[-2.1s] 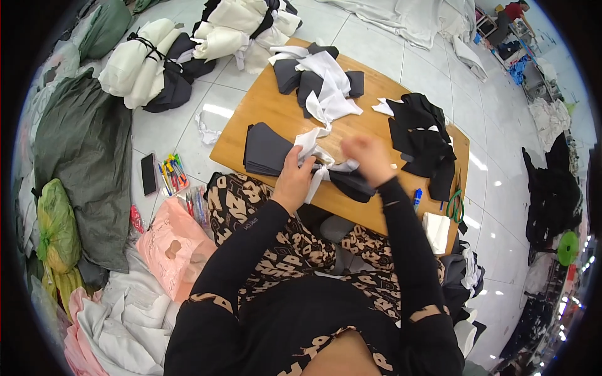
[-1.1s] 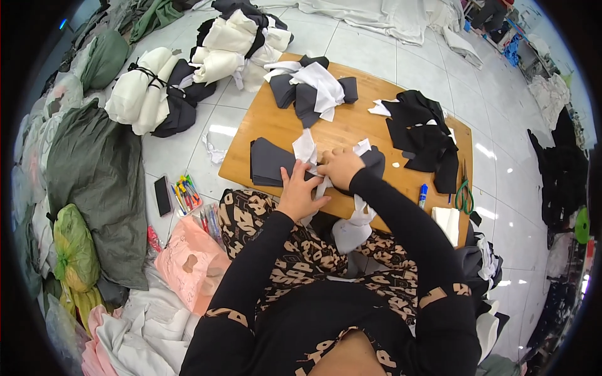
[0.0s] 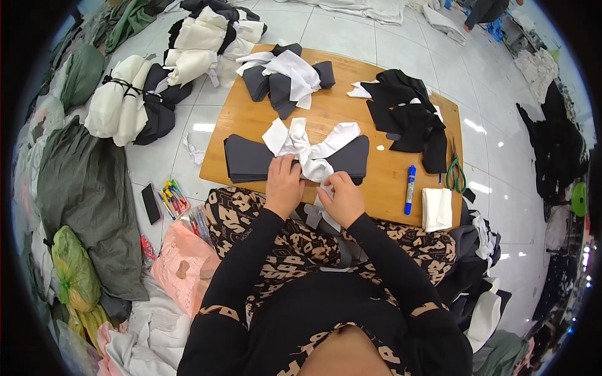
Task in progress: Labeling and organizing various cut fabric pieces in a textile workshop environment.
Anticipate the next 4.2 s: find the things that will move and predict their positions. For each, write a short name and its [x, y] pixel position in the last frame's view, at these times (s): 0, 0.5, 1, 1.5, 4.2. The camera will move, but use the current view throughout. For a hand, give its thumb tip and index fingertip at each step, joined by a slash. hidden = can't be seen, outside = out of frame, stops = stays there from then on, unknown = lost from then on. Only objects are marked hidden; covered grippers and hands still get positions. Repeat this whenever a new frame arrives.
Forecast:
white fabric tie strip with label: [310, 158] [308, 157] [306, 155] [306, 152] [299, 133]
left hand: [302, 180]/[302, 164] [308, 172]/[307, 169] [303, 157]/[299, 157] [300, 155]/[297, 154] unknown
right hand: [322, 192]/[330, 186] [314, 233]/[332, 214] [309, 219]/[315, 214] [332, 202]/[332, 202] [375, 156]/[376, 153]

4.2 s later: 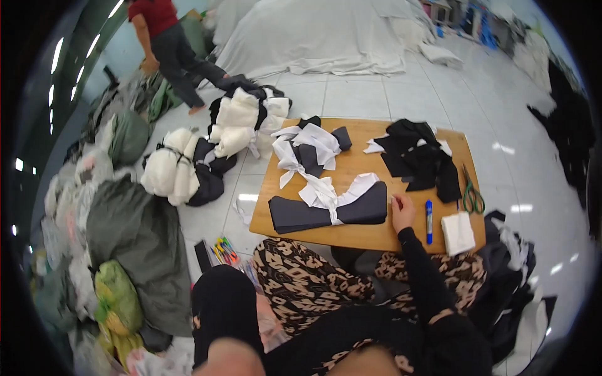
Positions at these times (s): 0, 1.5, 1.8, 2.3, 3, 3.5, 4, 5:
stack of dark gray fabric pieces: [327, 212] [345, 211] [340, 215] [341, 213] [345, 212] [344, 211] [347, 211] [351, 206]
small white chalk piece: [393, 197] [372, 208] [367, 215] hidden hidden hidden [400, 226] [392, 227]
right hand: [399, 201]/[400, 199] [371, 209]/[373, 207] [365, 214]/[366, 214] [367, 216]/[369, 216] [366, 212]/[368, 213] [366, 216]/[367, 216] [403, 225]/[404, 224] [400, 227]/[400, 226]

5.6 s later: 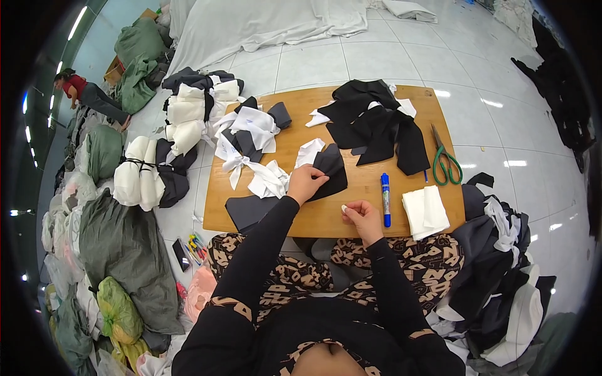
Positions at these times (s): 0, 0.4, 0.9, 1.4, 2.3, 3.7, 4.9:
stack of dark gray fabric pieces: [288, 192] [283, 191] [280, 201] [278, 195] stops
small white chalk piece: [344, 208] [345, 206] [317, 174] [318, 179] [318, 181] stops
left hand: [326, 178]/[321, 177] [303, 169]/[306, 168] [300, 189]/[290, 168] [296, 189]/[299, 181] [300, 199]/[303, 191] [299, 201]/[299, 193] [295, 203]/[298, 191]
right hand: [346, 208]/[347, 207] [346, 206]/[348, 204] [318, 178]/[320, 175] [320, 180]/[322, 177] [319, 183]/[320, 179] stops

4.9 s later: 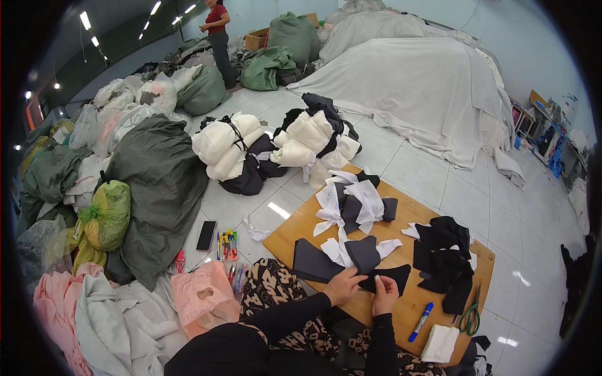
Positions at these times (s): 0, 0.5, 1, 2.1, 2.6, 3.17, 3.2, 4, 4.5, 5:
small white chalk piece: [377, 277] [377, 278] [387, 280] hidden hidden hidden hidden [413, 297] stops
left hand: [358, 284]/[367, 277] [357, 285]/[366, 278] [355, 287]/[364, 279] [358, 288]/[369, 273] [357, 288]/[369, 273] [357, 286]/[370, 271] [356, 285]/[370, 270] [363, 287]/[386, 288] [353, 277]/[367, 269] [267, 352]/[272, 347]
right hand: [379, 280]/[382, 278] [379, 282]/[382, 280] [387, 284]/[389, 281] [367, 287]/[369, 286] [368, 288]/[369, 286] [385, 291]/[386, 292] [393, 291]/[395, 292] unknown

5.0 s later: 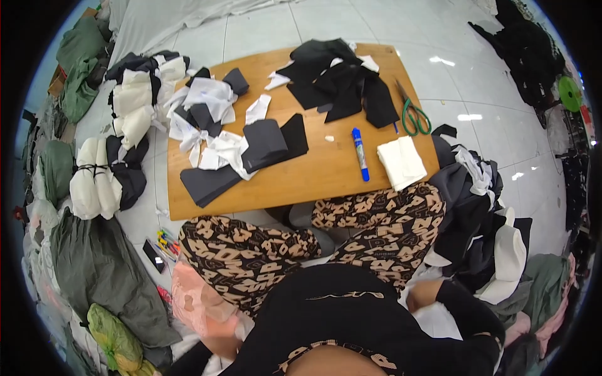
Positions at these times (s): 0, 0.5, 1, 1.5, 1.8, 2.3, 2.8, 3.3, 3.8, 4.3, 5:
white fabric tie strip with label: [222, 150] [222, 150] [222, 150] [214, 149] [237, 161] [244, 165] [254, 151] [250, 163] stops
blue marker: [361, 154] [361, 154] [361, 154] [361, 154] [361, 154] [361, 154] [361, 154] [361, 154] [348, 191] [445, 189] [442, 161]
blue marker cap: [365, 174] [365, 174] [365, 174] [365, 174] [365, 174] [365, 174] [365, 174] [365, 174] [319, 203] [310, 182] [353, 171]
left hand: [252, 313]/[251, 305] [245, 319]/[248, 314] [176, 140]/[172, 145] [169, 121]/[173, 114] [263, 189]/[265, 185] [273, 188]/[266, 190] [268, 174]/[267, 154] [269, 192]/[259, 177] [305, 205]/[302, 196] [305, 171]/[317, 197] [391, 163]/[384, 147]
right hand: [406, 301]/[406, 297] [411, 325]/[411, 325] [399, 238]/[397, 224] [380, 262]/[378, 248] [353, 232]/[349, 218] [286, 180]/[291, 175] [299, 170]/[301, 175] [311, 170]/[317, 153] [343, 187]/[346, 182] [412, 197]/[418, 181] [440, 151]/[440, 135]

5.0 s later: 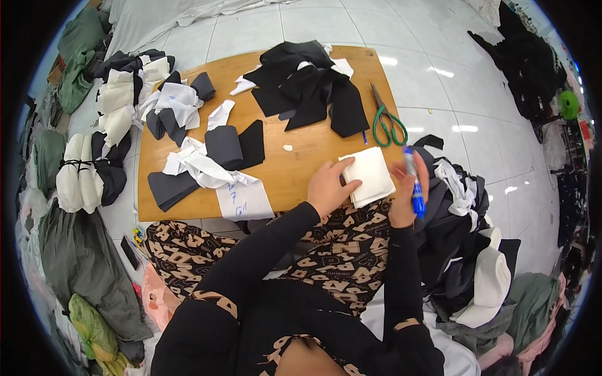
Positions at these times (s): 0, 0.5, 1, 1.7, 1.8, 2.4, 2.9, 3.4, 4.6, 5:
blue marker: [415, 183] [387, 170] [379, 172] [388, 169] [389, 169] [396, 168] [398, 168] [405, 183] [399, 188] [400, 187]
blue marker cap: [312, 188] [338, 183] hidden hidden hidden hidden hidden hidden hidden hidden
left hand: [359, 181]/[353, 163] [360, 188]/[348, 156] [360, 190]/[348, 157] [361, 189]/[346, 158] [361, 189]/[347, 158] [361, 191]/[347, 159] [360, 191]/[348, 160] [364, 186]/[355, 155] [359, 197]/[356, 157] [360, 196]/[357, 156]
right hand: [412, 172]/[415, 154] [361, 163]/[372, 166] [358, 169]/[366, 173] [368, 161]/[375, 170] [368, 161]/[375, 170] [373, 158]/[379, 164] [378, 160]/[382, 167] [386, 167]/[391, 165] [374, 176]/[378, 180] [376, 178]/[380, 184]

